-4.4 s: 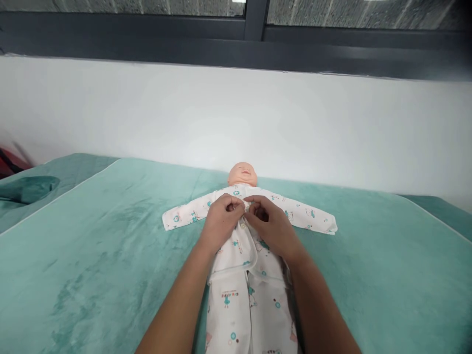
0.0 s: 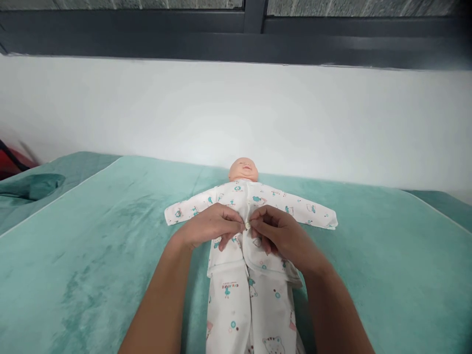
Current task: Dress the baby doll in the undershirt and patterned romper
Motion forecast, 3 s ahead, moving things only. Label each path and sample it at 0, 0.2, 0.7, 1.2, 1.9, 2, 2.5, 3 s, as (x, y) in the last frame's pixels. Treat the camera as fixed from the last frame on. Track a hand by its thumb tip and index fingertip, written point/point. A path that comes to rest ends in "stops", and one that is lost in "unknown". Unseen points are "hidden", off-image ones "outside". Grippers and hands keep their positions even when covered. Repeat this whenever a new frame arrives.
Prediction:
left hand: (243, 229)/(237, 241) (244, 234)/(235, 244) (243, 270)/(242, 260) (240, 268)/(237, 276) (212, 201)/(212, 207) (202, 204)/(203, 203) (173, 212)/(176, 202) (156, 225)/(164, 207)
right hand: (252, 221)/(252, 225) (256, 219)/(256, 224) (273, 205)/(274, 210) (270, 205)/(271, 208) (282, 203)/(283, 200) (284, 203)/(284, 200) (322, 212)/(324, 211) (292, 213)/(290, 217)

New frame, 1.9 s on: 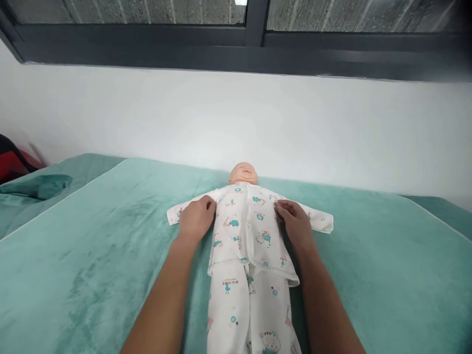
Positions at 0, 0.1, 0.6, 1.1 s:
left hand: (213, 203)/(213, 209) (204, 205)/(205, 204) (176, 213)/(178, 203) (159, 225)/(167, 208)
right hand: (281, 205)/(282, 202) (283, 206)/(283, 203) (320, 215)/(322, 214) (290, 216)/(288, 220)

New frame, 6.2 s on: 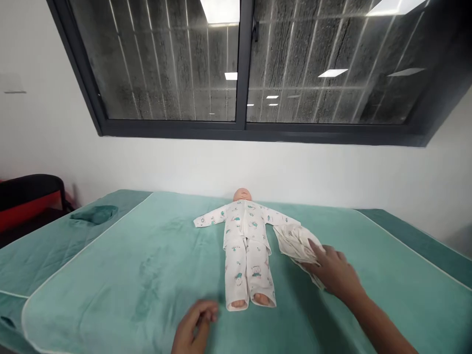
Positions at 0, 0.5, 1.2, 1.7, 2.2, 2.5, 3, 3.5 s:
cream patterned romper: (301, 248) (323, 259) stops
right hand: (307, 259)/(309, 241) (252, 204)/(250, 201) (248, 206)/(246, 202) (248, 205)/(246, 200) (247, 205)/(245, 200) (248, 205)/(247, 199) (253, 206)/(248, 208) (251, 206)/(247, 206)

